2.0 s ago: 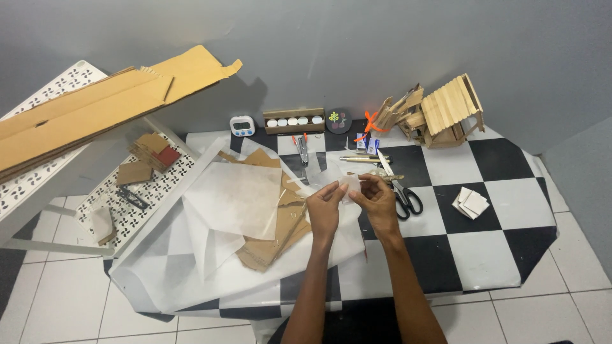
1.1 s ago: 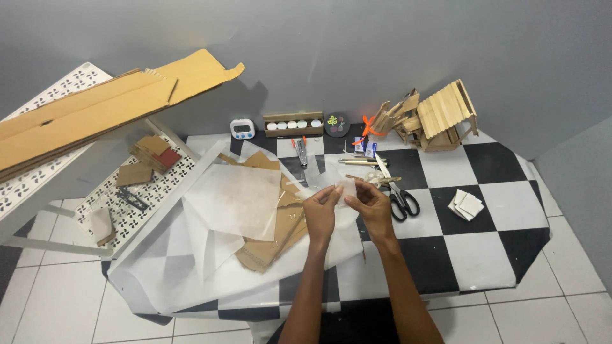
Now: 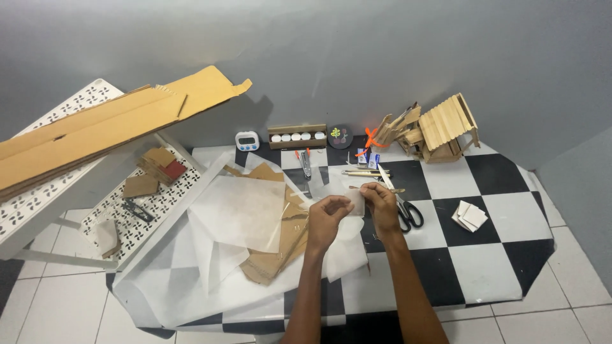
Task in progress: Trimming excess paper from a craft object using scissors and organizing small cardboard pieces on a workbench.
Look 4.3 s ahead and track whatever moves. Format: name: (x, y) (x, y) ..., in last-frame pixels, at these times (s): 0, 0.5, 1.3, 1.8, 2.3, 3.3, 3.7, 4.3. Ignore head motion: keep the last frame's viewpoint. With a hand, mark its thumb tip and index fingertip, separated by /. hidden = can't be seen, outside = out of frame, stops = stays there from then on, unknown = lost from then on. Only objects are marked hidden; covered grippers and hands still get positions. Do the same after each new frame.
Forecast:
small cardboard piece with red print and white paper backing: (354, 203) (349, 196) (324, 169) (321, 164) (331, 149) (322, 185) (325, 184) (316, 184)
black-handled scissors: (402, 204) (402, 204) (402, 204) (402, 204) (402, 204) (400, 206) (417, 199) (344, 223)
left hand: (353, 207)/(351, 200) (347, 198)/(345, 186) (308, 171)/(312, 160) (323, 162)/(324, 160) (336, 151)/(334, 142) (326, 187)/(326, 185) (328, 188)/(319, 182) (322, 188)/(317, 180)
right hand: (362, 189)/(360, 191) (353, 183)/(351, 188) (332, 174)/(329, 177) (323, 174)/(321, 176) (331, 164)/(334, 161) (400, 218)/(408, 200) (399, 226)/(411, 193) (333, 241)/(333, 219)

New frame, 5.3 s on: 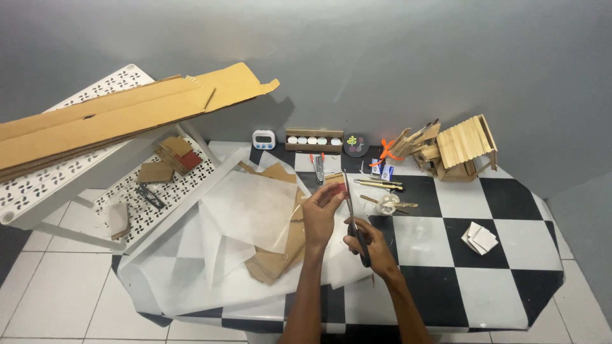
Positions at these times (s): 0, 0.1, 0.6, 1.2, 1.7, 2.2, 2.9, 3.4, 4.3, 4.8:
small cardboard piece with red print and white paper backing: (335, 184) (336, 185) (346, 189) (346, 191) (334, 192) (324, 191) (330, 193) (330, 192) (337, 195) (340, 200)
left hand: (345, 194)/(337, 182) (346, 194)/(338, 182) (354, 200)/(347, 185) (354, 201)/(347, 185) (340, 195)/(329, 185) (338, 192)/(333, 188) (343, 194)/(339, 192) (346, 192)/(340, 192) (353, 196)/(348, 196) (354, 203)/(349, 202)

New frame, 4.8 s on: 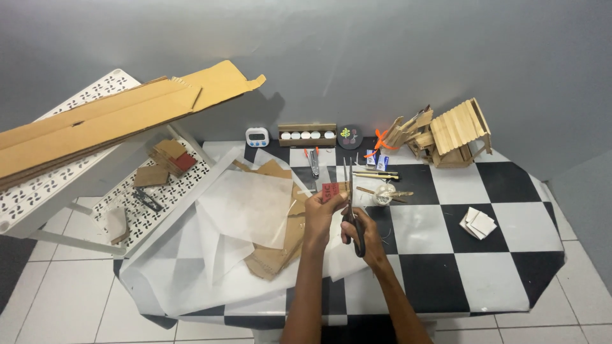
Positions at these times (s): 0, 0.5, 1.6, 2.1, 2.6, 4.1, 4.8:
black-handled scissors: (351, 213) (354, 216) (342, 226) (346, 226) (349, 224) (352, 222) (354, 220)
left hand: (348, 193)/(343, 193) (338, 191)/(333, 187) (335, 188)/(335, 185) (339, 188)/(338, 184) (341, 187)/(340, 184) (348, 199)/(348, 193) (349, 199)/(348, 193)
right hand: (342, 221)/(339, 214) (345, 222)/(344, 215) (341, 236)/(336, 223) (340, 238)/(337, 223) (340, 237)/(341, 223) (343, 228)/(341, 219) (345, 229)/(345, 220)

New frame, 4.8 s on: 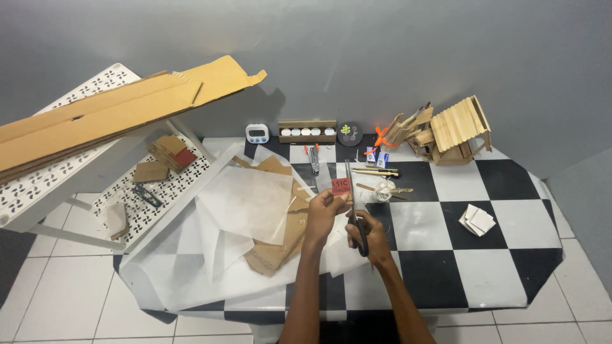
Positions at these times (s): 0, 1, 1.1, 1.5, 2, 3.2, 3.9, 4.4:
small cardboard piece with red print and white paper backing: (341, 189) (343, 194) (344, 194) (340, 194) (326, 193) (302, 198) (317, 192) (340, 198)
black-handled scissors: (355, 215) (353, 212) (353, 212) (355, 211) (361, 209) (372, 214) stops
small translucent white paper sheet: (339, 228) (339, 228) (339, 228) (339, 228) (339, 228) (339, 228) (357, 179) (367, 179)
left hand: (349, 195)/(348, 190) (349, 202)/(343, 183) (351, 203)/(345, 184) (345, 201)/(337, 184) (326, 192)/(321, 191) (296, 196)/(296, 209) (319, 192)/(317, 195) (343, 197)/(342, 190)
right hand: (345, 225)/(344, 216) (343, 223)/(341, 213) (343, 223)/(341, 213) (343, 222)/(346, 212) (362, 223)/(365, 206) (348, 229)/(344, 218) (373, 180)/(374, 175) (370, 180)/(375, 169)

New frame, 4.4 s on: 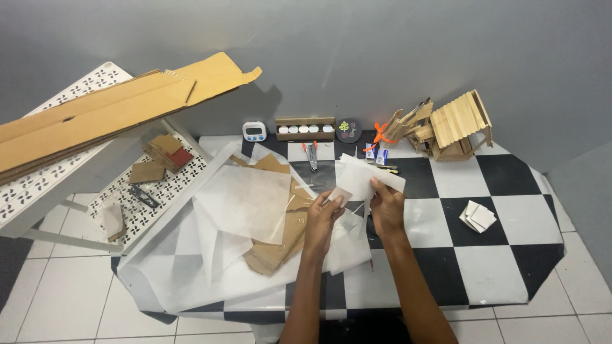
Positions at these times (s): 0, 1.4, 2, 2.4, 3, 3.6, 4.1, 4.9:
small translucent white paper sheet: (365, 179) (364, 186) (360, 183) (359, 181) (355, 181) stops
left hand: (342, 196)/(340, 189) (335, 194)/(334, 184) (343, 194)/(334, 184) (340, 195)/(327, 180) (339, 197)/(337, 190) (335, 196)/(332, 191) (342, 201)/(338, 190) (339, 201)/(336, 186)
right hand: (369, 178)/(374, 167) (363, 183)/(362, 179) (358, 187)/(370, 169) (355, 186)/(368, 168) (353, 193)/(365, 173) stops

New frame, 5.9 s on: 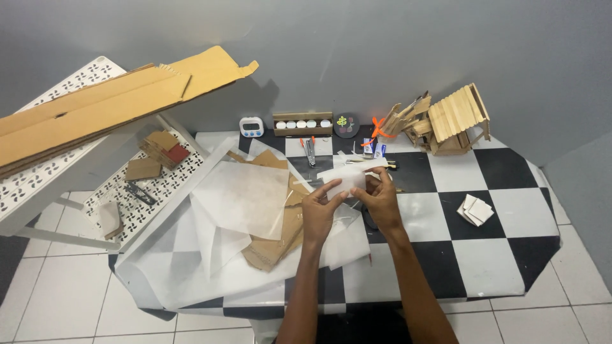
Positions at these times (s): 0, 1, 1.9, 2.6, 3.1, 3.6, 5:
small cardboard piece with red print and white paper backing: (350, 183) (335, 183) hidden hidden hidden hidden hidden
black-handled scissors: (367, 213) (368, 203) (392, 211) (392, 211) (392, 211) (392, 211) (351, 212)
small translucent white paper sheet: (350, 177) (341, 180) (340, 176) (341, 175) (340, 174) (334, 179) (324, 173)
left hand: (345, 197)/(337, 182) (314, 175)/(327, 172) (340, 187)/(335, 174) (328, 184)/(313, 167) (329, 185)/(323, 178) (334, 188)/(325, 175) (322, 174)/(310, 163)
right hand: (349, 191)/(361, 171) (373, 214)/(375, 206) (349, 185)/(350, 189) (350, 186)/(351, 187) (349, 186)/(350, 188) (367, 186)/(356, 192) (344, 231)/(340, 211)

